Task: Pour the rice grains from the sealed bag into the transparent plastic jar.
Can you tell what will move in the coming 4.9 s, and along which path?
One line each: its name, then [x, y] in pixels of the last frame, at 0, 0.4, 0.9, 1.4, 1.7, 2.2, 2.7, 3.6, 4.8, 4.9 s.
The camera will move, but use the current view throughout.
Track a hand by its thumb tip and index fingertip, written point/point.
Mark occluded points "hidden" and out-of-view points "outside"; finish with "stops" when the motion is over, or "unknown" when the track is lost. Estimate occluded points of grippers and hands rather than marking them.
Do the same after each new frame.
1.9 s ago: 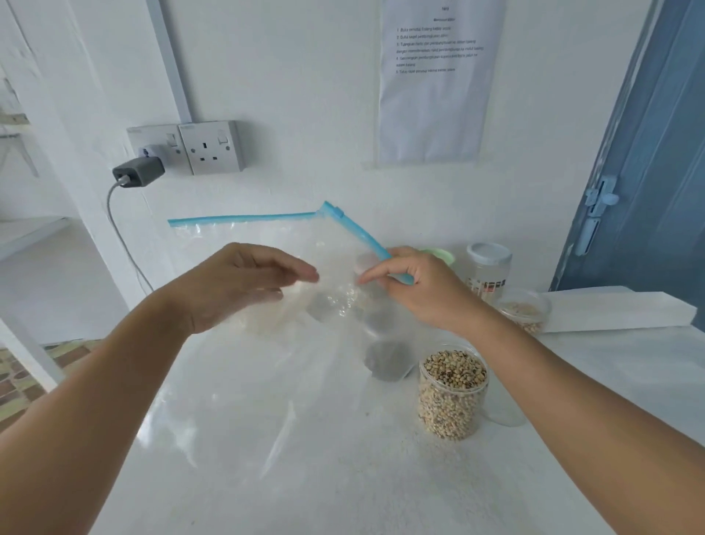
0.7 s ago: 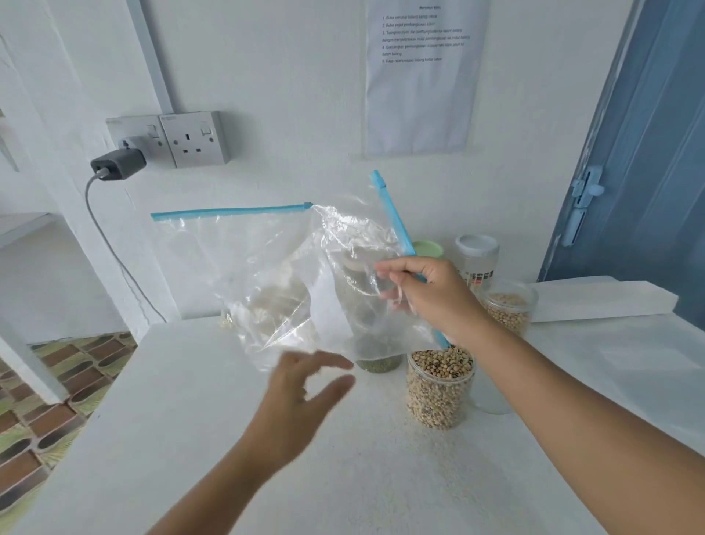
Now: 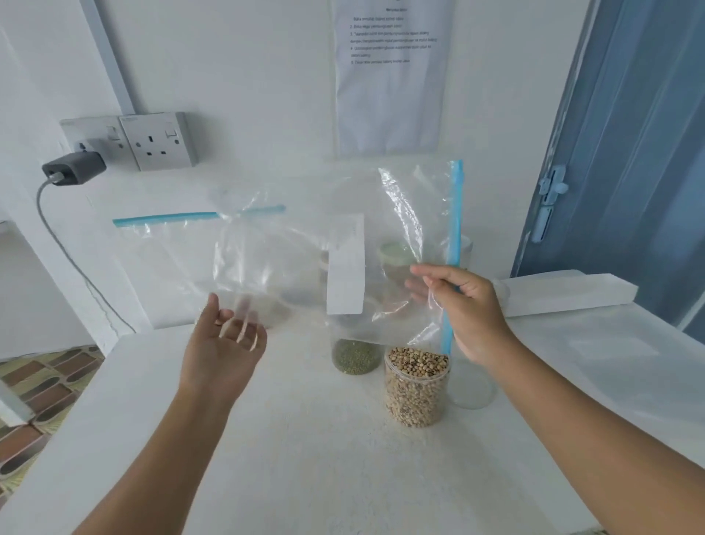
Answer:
empty clear zip bag with blue seal: [342, 256] [354, 258] [356, 247] [353, 249] [355, 248] [356, 250] [356, 255] [301, 304] [237, 301] [254, 314]
left hand: [222, 294]/[226, 318] [236, 261]/[236, 258] [244, 240]/[243, 229] [253, 233]/[253, 219] [259, 228]/[260, 215] [261, 223]/[260, 211] [263, 234]/[264, 219] [225, 246]/[232, 265] [162, 227]/[164, 214] [175, 231]/[179, 215]
right hand: [427, 281]/[416, 270] [429, 296]/[423, 289] [425, 299]/[417, 294] [408, 325]/[404, 284] [407, 318]/[405, 285] [408, 309]/[412, 279] [406, 307]/[410, 279] [357, 267]/[332, 261] [317, 249]/[308, 231] [332, 245]/[324, 227]

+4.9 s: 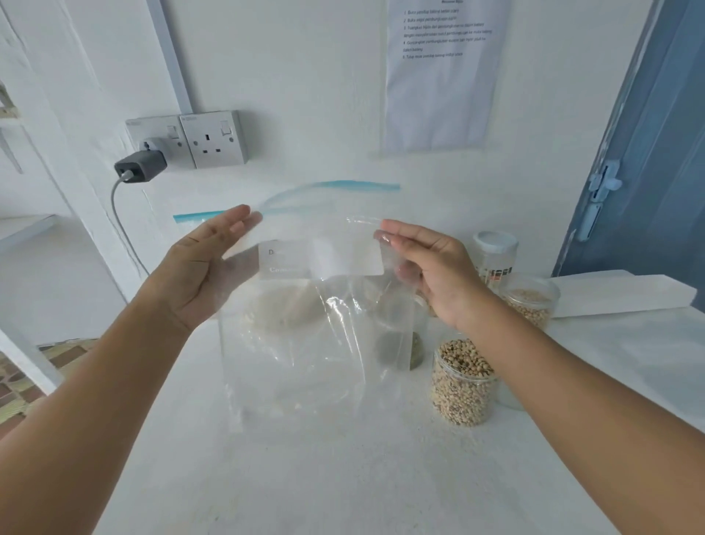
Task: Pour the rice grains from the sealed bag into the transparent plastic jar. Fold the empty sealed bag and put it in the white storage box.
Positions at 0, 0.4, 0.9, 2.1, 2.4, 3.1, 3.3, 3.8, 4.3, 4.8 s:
empty clear zip bag with blue seal: [317, 311] [438, 301] [591, 309] [689, 388] [680, 385] [666, 393] [664, 391] [655, 391] outside outside
long white storage box: [617, 295] [617, 295] [617, 295] [617, 295] [617, 295] [562, 300] [572, 296] [595, 302] [625, 297] [625, 297]
left hand: [244, 229]/[250, 214] [368, 216]/[378, 194] [531, 231]/[527, 209] [632, 334]/[629, 312] [626, 350]/[629, 326] [594, 308]/[587, 291] [586, 297]/[587, 287] [594, 307]/[601, 301] outside outside/[704, 374]
right hand: [393, 244]/[385, 226] [516, 226]/[503, 205] [664, 235]/[648, 219] outside outside outside outside outside/[695, 321] outside/[698, 311] outside/[695, 352]

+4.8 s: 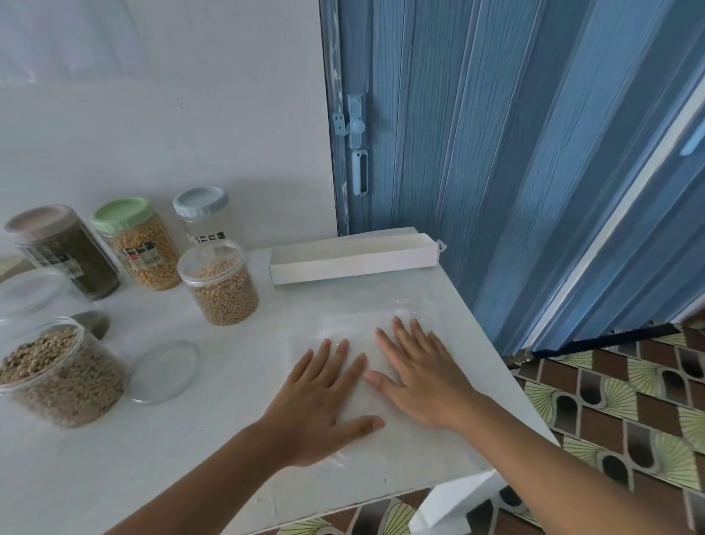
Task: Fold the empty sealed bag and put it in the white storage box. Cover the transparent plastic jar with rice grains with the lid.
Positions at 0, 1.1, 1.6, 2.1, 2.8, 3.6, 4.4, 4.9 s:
clear jar of speckled grains: [61, 375] [61, 375] [61, 375] [55, 381] [71, 376] [65, 377] [60, 378] [41, 380]
clear round lid: [163, 372] [163, 372] [163, 372] [146, 369] [27, 348] [41, 347] stops
left hand: [378, 419]/[364, 351] [204, 316]/[157, 276] [62, 358]/[5, 319] [46, 393]/[29, 330] [59, 403]/[54, 333] [63, 400]/[52, 337] [73, 401]/[56, 340] [43, 401]/[36, 346]
right hand: [370, 369]/[380, 326] [253, 310]/[268, 265] [117, 354]/[148, 297] [121, 398]/[164, 312] outside/[17, 285] outside/[87, 306] [1, 394]/[89, 327] outside/[76, 312]

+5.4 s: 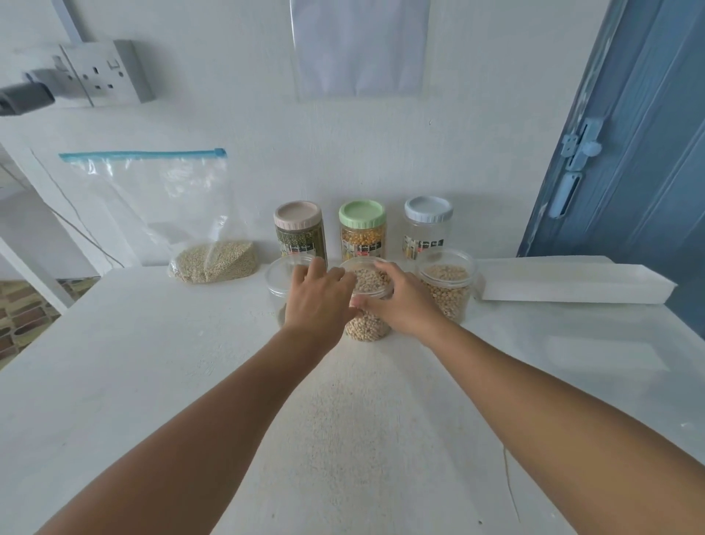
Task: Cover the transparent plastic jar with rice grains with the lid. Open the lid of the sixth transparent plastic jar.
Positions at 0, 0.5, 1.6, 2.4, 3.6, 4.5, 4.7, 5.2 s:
clear jar of speckled grains: [367, 301] [370, 301] [345, 286] stops
clear round lid: [366, 275] [368, 273] [347, 267] stops
clear jar of tan beans: [445, 287] [437, 292] [410, 283] stops
empty clear jar with label: [425, 236] [425, 236] [425, 236] [451, 253] [396, 342] [376, 349] stops
pale blue screw lid: [428, 208] [428, 208] [428, 208] [455, 221] [395, 294] [375, 301] stops
left hand: [368, 305]/[352, 275] [380, 301]/[373, 273] [429, 294]/[426, 257] [423, 294]/[420, 261] [419, 348]/[382, 290] [384, 359]/[367, 300] stops
right hand: [350, 297]/[374, 260] [426, 284]/[443, 247] [436, 234]/[447, 202] [452, 237]/[448, 220] [398, 325]/[384, 294] [356, 326]/[372, 263] [361, 328]/[373, 263] [366, 321]/[372, 250]

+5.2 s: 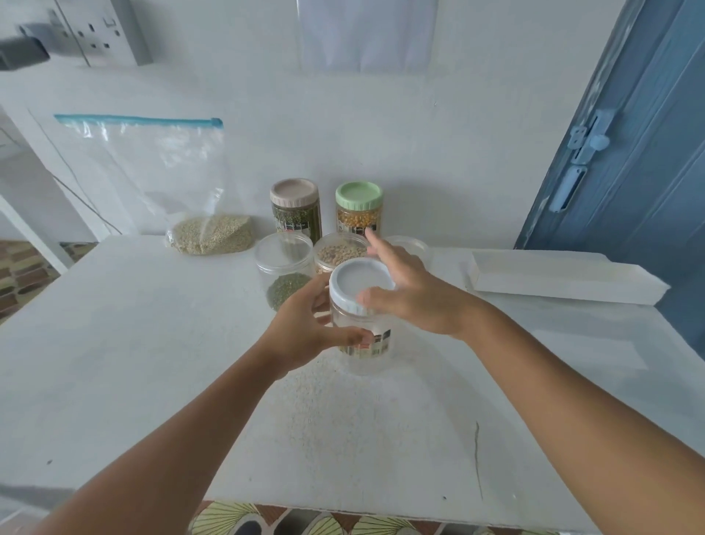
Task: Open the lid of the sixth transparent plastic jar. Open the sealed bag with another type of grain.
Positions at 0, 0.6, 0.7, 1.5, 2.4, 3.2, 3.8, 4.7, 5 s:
empty clear jar with label: [363, 331] [293, 327] [292, 327] [296, 322] stops
pale blue screw lid: [362, 283] [283, 281] [285, 282] [336, 234] [370, 359] stops
zip bag of pale grains: [171, 185] [171, 185] [171, 185] [171, 185] [171, 185] [171, 185] [166, 184] [159, 218] [153, 218]
left hand: [367, 342]/[355, 282] [291, 341]/[285, 280] [290, 341]/[286, 277] [288, 345]/[290, 280] [232, 278]/[250, 269] [139, 206]/[135, 182] [102, 143]/[97, 130] [142, 134]/[146, 114] [190, 123]/[198, 118]
right hand: [349, 302]/[362, 233] [254, 302]/[292, 252] [266, 309]/[291, 242] [304, 264]/[356, 210] [388, 270]/[396, 255] [182, 197]/[190, 175] [201, 149]/[186, 140] [200, 145]/[200, 145] [199, 149]/[199, 149]

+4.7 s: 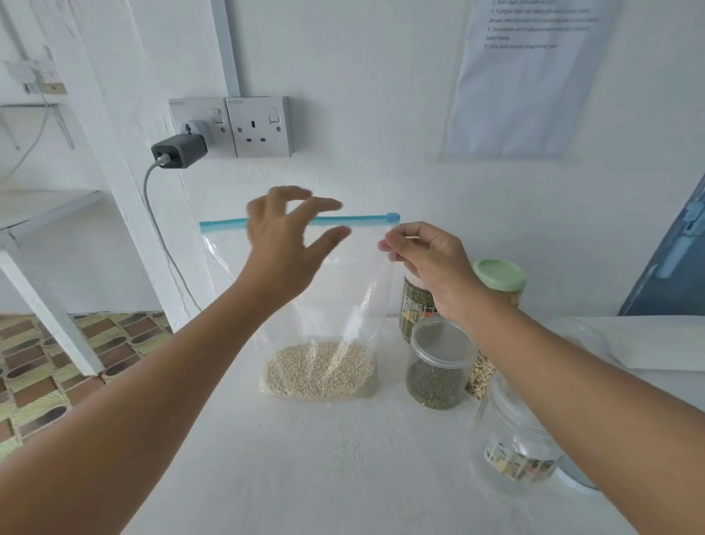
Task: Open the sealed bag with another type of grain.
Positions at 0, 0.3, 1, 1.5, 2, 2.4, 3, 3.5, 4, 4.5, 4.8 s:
zip bag of pale grains: [312, 311] [313, 313] [322, 313] [323, 316] [325, 324] [333, 326] [323, 329] [342, 342] [354, 342] [371, 338] [335, 327]
left hand: [344, 231]/[337, 209] [401, 219]/[398, 212] [269, 218]/[269, 215] [242, 220]/[242, 215] [326, 255]/[327, 275] [305, 262]/[312, 275] [250, 212]/[250, 216] [321, 263]/[340, 278] [299, 346]/[307, 344] [320, 356]/[325, 348] [250, 333]/[255, 327]
right hand: [389, 238]/[389, 237] [396, 244]/[395, 243] [413, 253]/[412, 252] [371, 239]/[378, 210] [340, 253]/[346, 255] [339, 252]/[355, 256] [362, 209]/[372, 216] [305, 210]/[291, 226] [365, 245]/[335, 254] [374, 235]/[354, 237] [386, 233]/[363, 234]

